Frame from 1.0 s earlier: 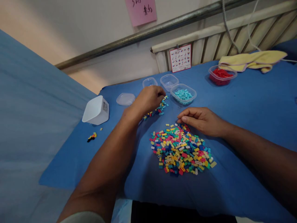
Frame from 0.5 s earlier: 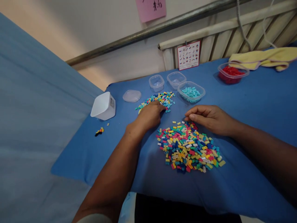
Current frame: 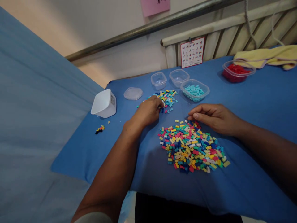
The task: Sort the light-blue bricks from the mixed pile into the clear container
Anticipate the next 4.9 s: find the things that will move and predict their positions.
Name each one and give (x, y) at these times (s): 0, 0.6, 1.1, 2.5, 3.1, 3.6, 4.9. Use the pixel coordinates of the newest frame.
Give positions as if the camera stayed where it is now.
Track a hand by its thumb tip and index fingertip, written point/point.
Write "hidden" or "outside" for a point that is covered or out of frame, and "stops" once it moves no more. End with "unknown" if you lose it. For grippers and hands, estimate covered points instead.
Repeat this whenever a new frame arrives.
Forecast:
left hand: (156, 109)/(163, 108) (157, 112)/(165, 111) (158, 111)/(168, 109) (154, 111)/(166, 107) (150, 114)/(161, 111) (152, 116)/(163, 113) (173, 130)/(173, 135)
right hand: (191, 116)/(188, 117) (191, 117)/(188, 117) (191, 118)/(189, 117) (191, 118)/(188, 118) (191, 118)/(189, 118) (191, 118)/(189, 118) (188, 132)/(178, 130)

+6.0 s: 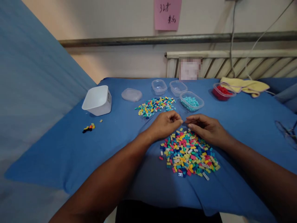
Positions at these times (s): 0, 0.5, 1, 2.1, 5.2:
large pile of multicolored bricks: (188, 154) (188, 154) (188, 154) (190, 158) (181, 127)
left hand: (184, 122)/(181, 123) (164, 101)/(166, 109) (162, 111)/(158, 102) (187, 134)/(185, 122) unknown
right hand: (188, 126)/(186, 120) (182, 96)/(181, 95) (186, 103)/(189, 92) (189, 125)/(182, 117) (189, 134)/(187, 125)

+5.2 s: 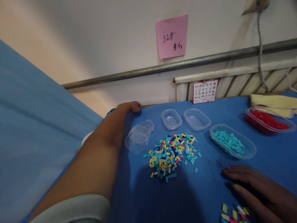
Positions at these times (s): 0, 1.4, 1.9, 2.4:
right hand: (237, 194)/(227, 176) (253, 209)/(235, 179) (253, 209)/(236, 180) unknown

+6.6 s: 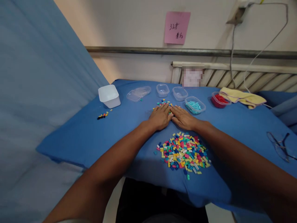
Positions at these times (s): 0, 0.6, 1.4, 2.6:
left hand: (172, 115)/(170, 106) (166, 151)/(164, 134) (176, 118)/(173, 107) outside
right hand: (170, 118)/(168, 108) (183, 145)/(175, 131) (189, 123)/(181, 122) (189, 124)/(186, 119)

